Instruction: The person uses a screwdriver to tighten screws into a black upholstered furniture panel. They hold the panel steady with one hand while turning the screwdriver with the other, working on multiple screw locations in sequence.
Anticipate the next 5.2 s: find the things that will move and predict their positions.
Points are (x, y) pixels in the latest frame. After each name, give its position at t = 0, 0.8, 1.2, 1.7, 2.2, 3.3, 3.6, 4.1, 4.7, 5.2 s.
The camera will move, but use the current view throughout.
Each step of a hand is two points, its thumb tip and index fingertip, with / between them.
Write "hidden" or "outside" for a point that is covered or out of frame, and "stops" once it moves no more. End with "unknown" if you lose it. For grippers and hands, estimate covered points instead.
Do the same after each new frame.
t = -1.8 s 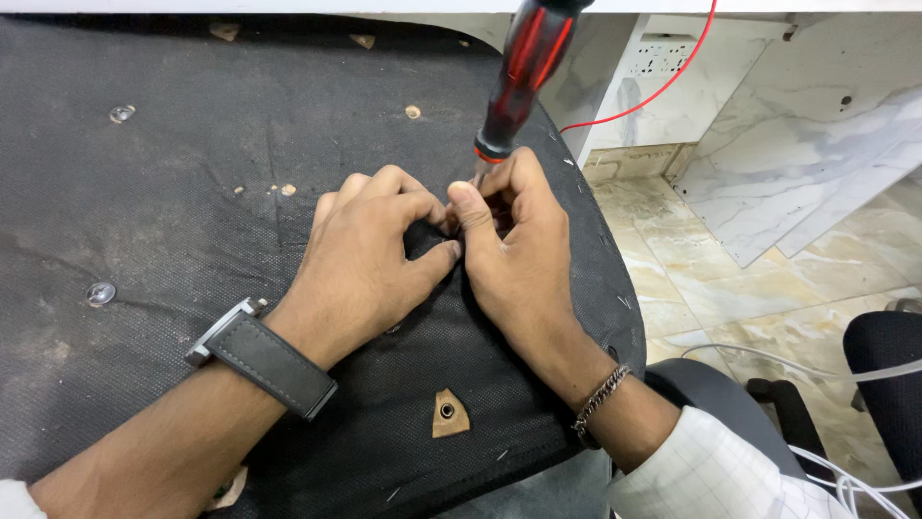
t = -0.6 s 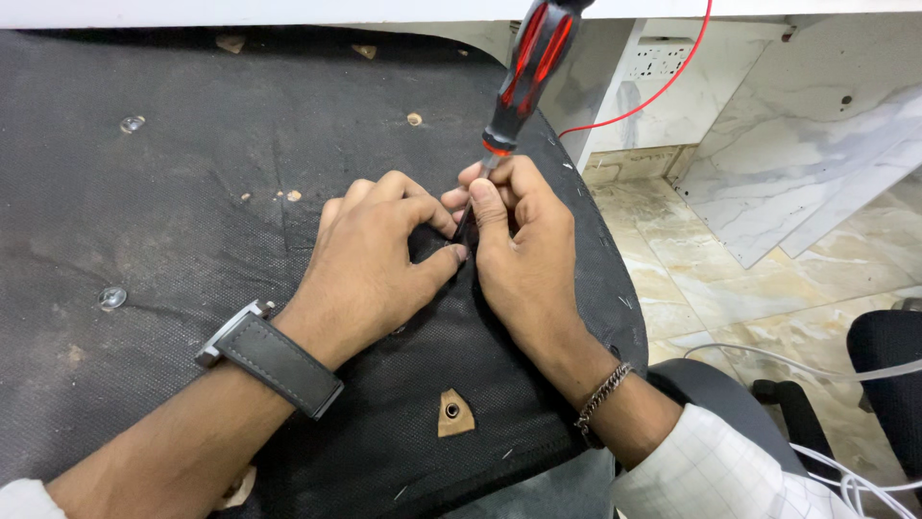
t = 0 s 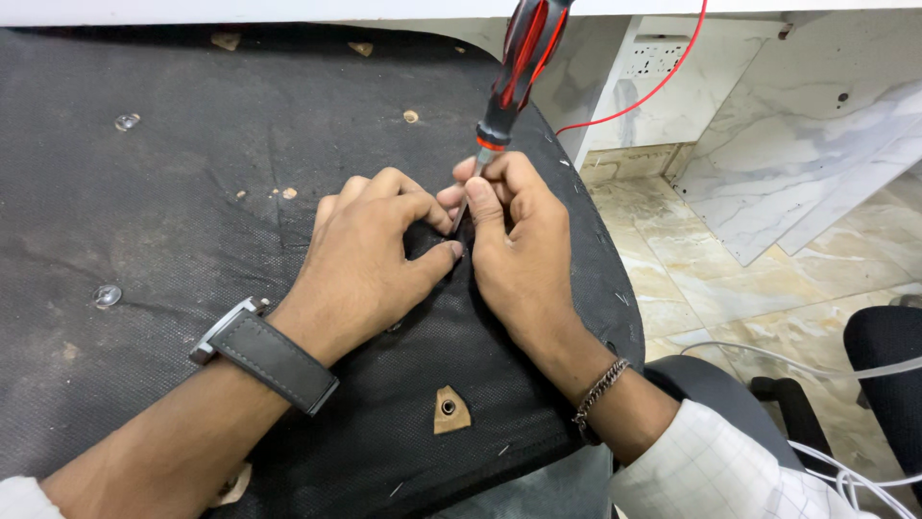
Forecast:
red and black screwdriver: (503, 112) (504, 118) (485, 130) (489, 124) (487, 119) (505, 115) (489, 127) (491, 120) (488, 128) (500, 118)
right hand: (471, 175)/(459, 175) (471, 176)/(456, 175) (449, 189)/(458, 190) (450, 188)/(472, 202) (456, 186)/(470, 193) (467, 179)/(460, 176) (447, 188)/(474, 202) (456, 182)/(469, 201) (450, 191)/(473, 207) (464, 180)/(465, 196)

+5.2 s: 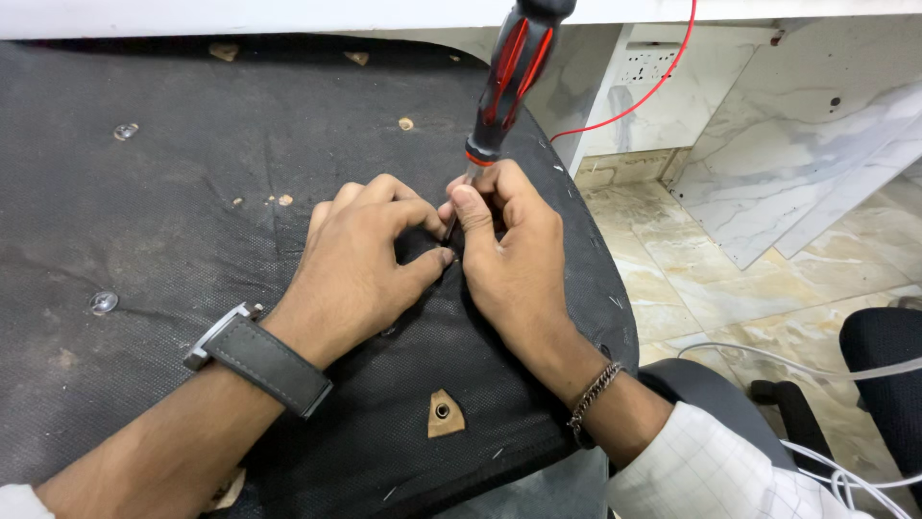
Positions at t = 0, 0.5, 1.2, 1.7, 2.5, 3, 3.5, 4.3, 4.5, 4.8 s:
red and black screwdriver: (493, 124) (495, 130) (517, 129) (510, 129) (505, 131) (500, 126) (492, 128) (502, 132) (504, 125) (495, 123)
right hand: (458, 185)/(459, 201) (453, 190)/(467, 211) (466, 185)/(462, 186) (462, 188)/(462, 192) (456, 185)/(456, 188) (458, 190)/(462, 196) (452, 188)/(462, 199) (459, 186)/(448, 178) (459, 181)/(459, 182) (456, 183)/(455, 186)

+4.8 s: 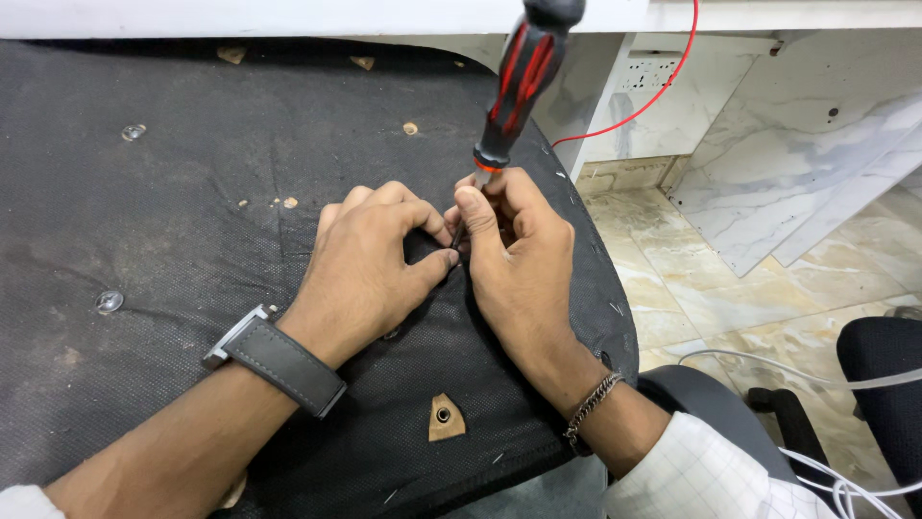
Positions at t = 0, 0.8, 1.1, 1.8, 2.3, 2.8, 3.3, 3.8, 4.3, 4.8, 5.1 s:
red and black screwdriver: (503, 130) (508, 127) (502, 128) (532, 130) (530, 147) (523, 152) (511, 154) (517, 152) (505, 149) (477, 148) (460, 151)
long silver screw: hidden hidden hidden hidden hidden hidden (350, 246) (378, 233) (377, 234) (382, 237) (378, 245)
left hand: (450, 261)/(441, 240) (451, 261)/(445, 245) (450, 261)/(447, 244) (443, 258)/(442, 243) (454, 279)/(441, 239) (434, 269)/(441, 249) (280, 202)/(304, 178) (379, 241)/(382, 225) (383, 246)/(384, 228) (392, 249)/(390, 233) (409, 256)/(410, 232)
right hand: (462, 189)/(461, 192) (471, 185)/(467, 195) (468, 189)/(467, 195) (482, 183)/(481, 188) (486, 190)/(484, 193) (480, 194)/(477, 201) (469, 199)/(469, 207) (469, 197)/(466, 201) (461, 200)/(458, 206) (445, 210)/(444, 208) (440, 215)/(454, 220)

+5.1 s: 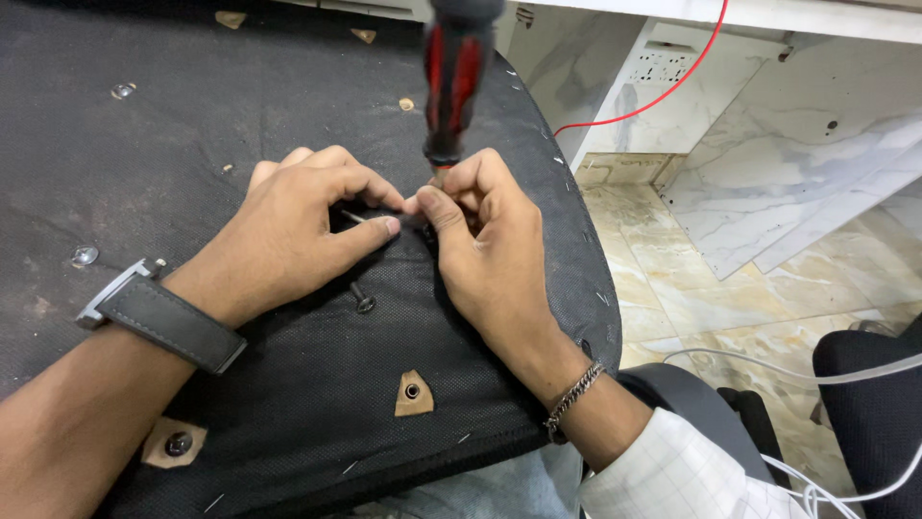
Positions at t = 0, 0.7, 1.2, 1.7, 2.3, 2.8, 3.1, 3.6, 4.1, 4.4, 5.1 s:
red and black screwdriver: (447, 124) (434, 116) (483, 111) (464, 115) (437, 112) (454, 117) (463, 110) (453, 118) (472, 117) (470, 108) (450, 113)
left hand: (392, 231)/(395, 207) (428, 226)/(411, 203) (433, 238)/(413, 215) (432, 235)/(402, 220) (419, 221)/(407, 210) (429, 234)/(420, 197) (435, 225)/(431, 155) (427, 231)/(426, 207) (430, 236)/(418, 228) (430, 240)/(437, 200) (427, 236)/(419, 209)
right hand: (424, 190)/(438, 195) (410, 184)/(427, 188) (436, 177)/(436, 189) (425, 178)/(433, 191) (416, 187)/(418, 193) (417, 181)/(439, 189) (431, 178)/(423, 177) (422, 183)/(435, 189) (426, 175)/(445, 179) (440, 171)/(421, 155) (433, 173)/(422, 182)

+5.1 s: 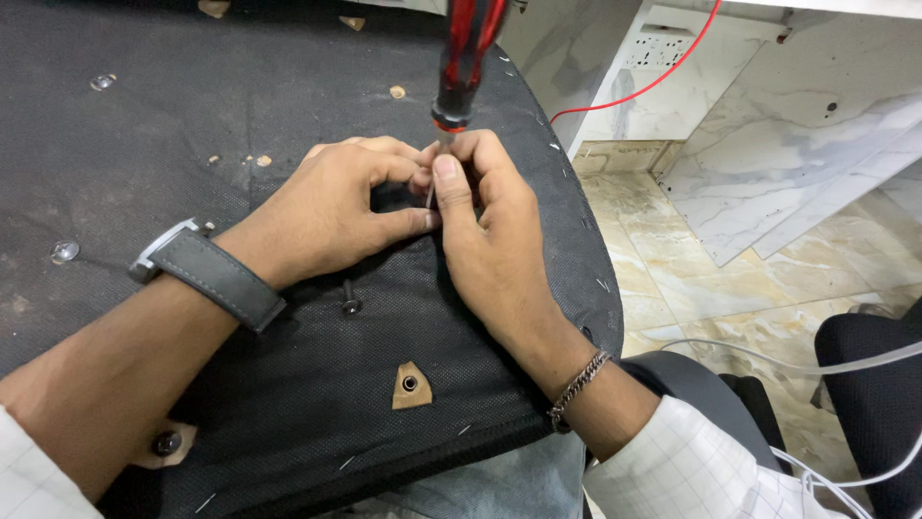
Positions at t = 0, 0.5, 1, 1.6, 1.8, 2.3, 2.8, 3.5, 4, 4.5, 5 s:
red and black screwdriver: (457, 95) (457, 97) (483, 88) (458, 79) (447, 92) (472, 77) (468, 87) (463, 79) (475, 82) (460, 89) (456, 90)
left hand: (432, 224)/(423, 196) (429, 228)/(429, 184) (433, 236)/(417, 200) (432, 230)/(432, 186) (433, 232)/(427, 178) (437, 220)/(430, 183) (433, 221)/(435, 176) (438, 227)/(448, 159) (437, 229)/(428, 196) (429, 227)/(431, 183) (433, 228)/(422, 194)
right hand: (439, 157)/(428, 168) (424, 169)/(439, 165) (434, 161)/(427, 157) (435, 166)/(429, 161) (423, 171)/(435, 165) (429, 159)/(426, 144) (437, 166)/(426, 167) (433, 162)/(420, 161) (438, 160)/(439, 169) (432, 166)/(422, 170) (425, 175)/(433, 176)

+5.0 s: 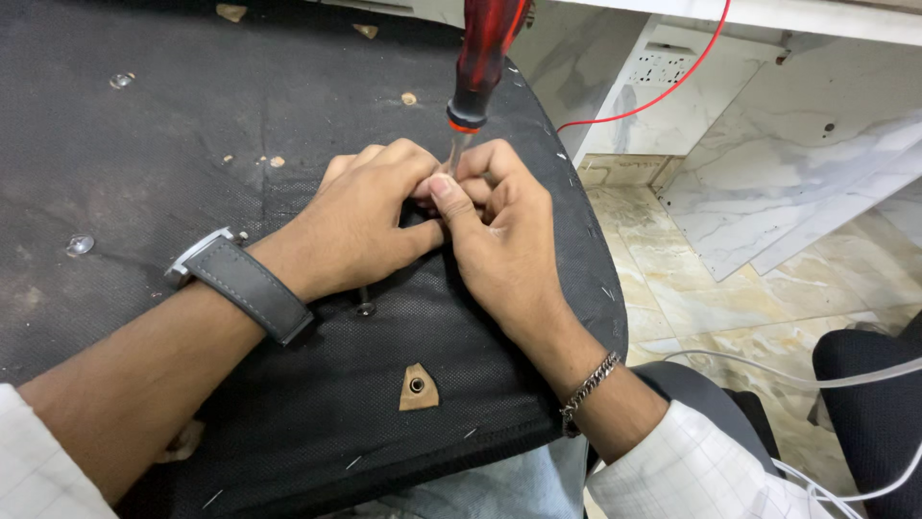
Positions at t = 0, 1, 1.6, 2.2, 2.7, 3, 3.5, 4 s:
red and black screwdriver: (471, 98) (490, 93) (461, 81) (456, 93) (497, 89) (479, 93) (574, 109) (547, 106)
left hand: (441, 232)/(431, 198) (445, 236)/(433, 208) (438, 223)/(437, 190) (439, 226)/(433, 199) (449, 228)/(448, 187) (446, 244)/(442, 209) (455, 239)/(427, 219) (451, 249)/(427, 221)
right hand: (438, 180)/(444, 181) (446, 171)/(456, 176) (430, 177)/(427, 170) (436, 175)/(420, 175) (453, 166)/(434, 173) (438, 176)/(447, 180) (500, 155)/(498, 161) (476, 162)/(478, 168)

